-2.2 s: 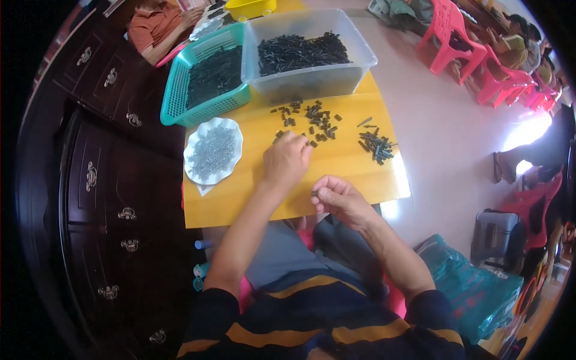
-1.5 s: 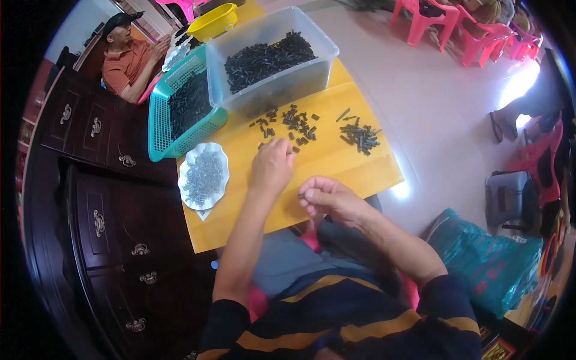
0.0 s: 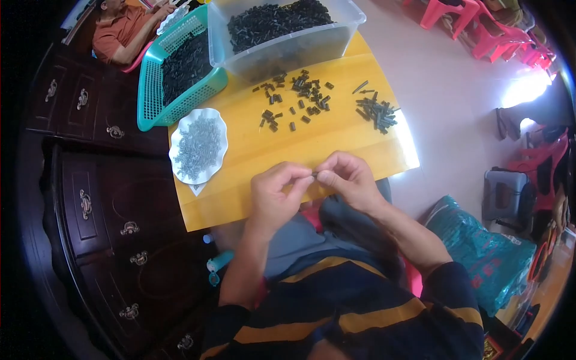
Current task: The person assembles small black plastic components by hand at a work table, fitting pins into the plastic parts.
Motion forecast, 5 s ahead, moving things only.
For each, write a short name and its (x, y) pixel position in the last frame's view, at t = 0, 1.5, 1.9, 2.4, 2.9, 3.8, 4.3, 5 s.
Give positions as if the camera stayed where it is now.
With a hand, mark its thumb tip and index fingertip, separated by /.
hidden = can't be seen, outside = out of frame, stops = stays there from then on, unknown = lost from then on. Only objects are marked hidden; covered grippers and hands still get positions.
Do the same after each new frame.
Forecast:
left hand: (308, 177)/(307, 172) (312, 182)/(310, 168) (312, 182)/(311, 169) (318, 187)/(318, 163) (204, 116)/(205, 107) (286, 92)/(284, 89) (271, 124)/(268, 125) (271, 178)/(270, 174)
right hand: (322, 173)/(320, 171) (320, 167)/(309, 176) (319, 167)/(309, 177) (318, 170)/(309, 181) (307, 193)/(300, 191) (303, 194)/(296, 191) (309, 190)/(301, 188) (335, 88)/(337, 85)

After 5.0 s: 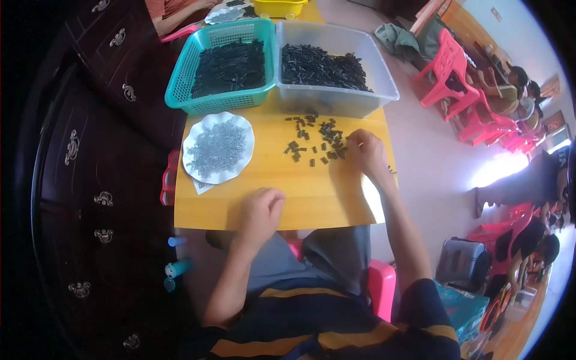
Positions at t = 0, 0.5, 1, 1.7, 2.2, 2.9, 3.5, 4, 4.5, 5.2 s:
small black plastic insert with pin: hidden hidden (299, 193) (292, 197) (289, 196) (288, 201) (276, 192) (280, 194) (283, 196) (285, 198)
small black plastic sleeve: hidden hidden hidden hidden hidden hidden hidden hidden (317, 143) (293, 194)
left hand: (279, 200)/(280, 196) (279, 194)/(279, 194) (277, 191)/(277, 189) (279, 195)/(275, 184) (280, 196)/(275, 183) (289, 203)/(289, 193) (277, 195)/(277, 184) (279, 197)/(278, 188) (281, 198)/(280, 190) (285, 202)/(282, 192)
right hand: (351, 142)/(352, 139) (353, 134)/(354, 133) (304, 194)/(302, 187) (298, 192)/(291, 193) (297, 193)/(292, 194) (294, 194)/(284, 196) (335, 158)/(336, 155) (319, 146)/(321, 142) (318, 147)/(316, 145) (298, 194)/(295, 189)

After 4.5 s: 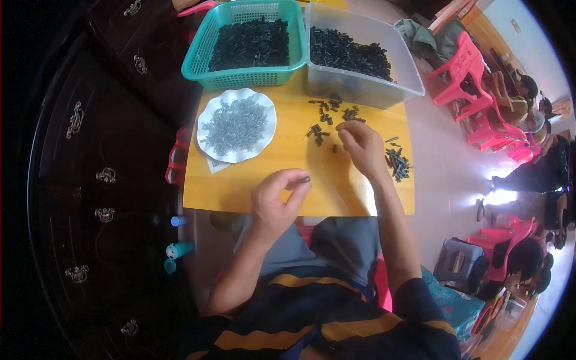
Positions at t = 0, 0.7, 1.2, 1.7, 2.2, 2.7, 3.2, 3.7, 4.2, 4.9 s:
small black plastic sleeve: (341, 129) (317, 179) (314, 183) stops
right hand: (342, 133)/(339, 131) (322, 180)/(318, 174) (319, 185)/(317, 181) (318, 183)/(314, 178) (317, 183)/(314, 176) (317, 184)/(318, 181) (317, 183)/(316, 179) (314, 186)/(315, 181) (321, 180)/(317, 183) (318, 180)/(315, 188)

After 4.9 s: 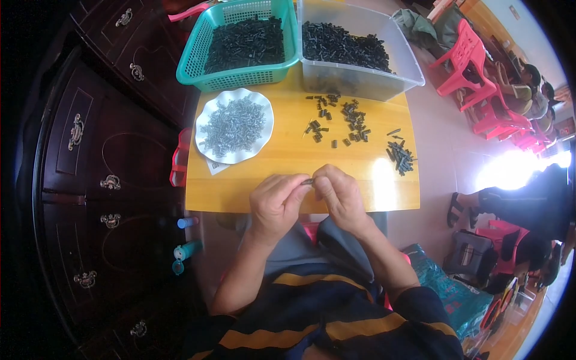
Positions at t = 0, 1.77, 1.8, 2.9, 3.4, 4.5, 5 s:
left hand: (306, 184)/(305, 176) (308, 188)/(310, 177) (308, 188)/(310, 177) (309, 190)/(308, 175) (308, 187)/(305, 168) (312, 196)/(311, 184) (313, 199)/(311, 189)
right hand: (317, 178)/(315, 185) (325, 177)/(310, 187) (322, 179)/(309, 189) (319, 178)/(306, 187) (310, 177)/(300, 179) unknown

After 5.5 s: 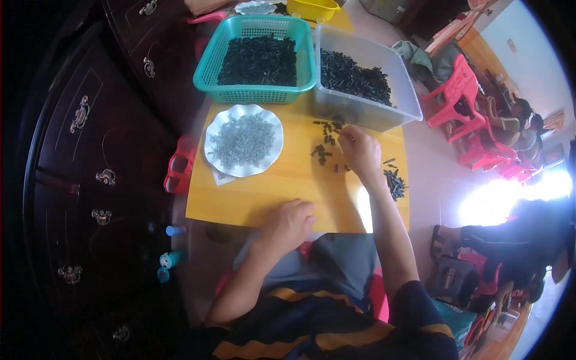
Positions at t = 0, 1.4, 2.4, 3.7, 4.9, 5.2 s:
left hand: (313, 218)/(311, 208) (290, 133)/(293, 128) (323, 146)/(326, 140) (342, 146)/(338, 143) (334, 128)/(335, 128) (335, 140)/(333, 137)
right hand: (342, 138)/(344, 134) (353, 196)/(349, 193) (351, 201)/(349, 199) stops

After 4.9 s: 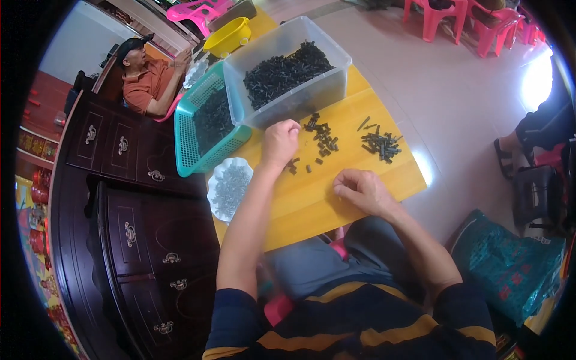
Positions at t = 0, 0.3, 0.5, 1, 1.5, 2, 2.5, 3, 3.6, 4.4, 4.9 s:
small black plastic sleeve: hidden hidden hidden (338, 178) (337, 184) (332, 186) (332, 187) (330, 192) (329, 196) (327, 203) (328, 202)
left hand: (297, 130)/(299, 129) (307, 139)/(305, 136) (310, 140)/(310, 136) (305, 156)/(308, 144) (329, 180)/(329, 165) (283, 176)/(280, 169) (283, 170)/(279, 168) (313, 196)/(311, 192) (319, 201)/(318, 198) (329, 208)/(327, 191) (330, 213)/(328, 198)
right hand: (339, 190)/(339, 187) (338, 190)/(339, 187) (338, 189)/(339, 188) (342, 178)/(340, 175) (341, 183)/(338, 179) (337, 186)/(335, 183) (337, 184)/(333, 185) (334, 189)/(331, 189) (332, 196)/(329, 190) stops

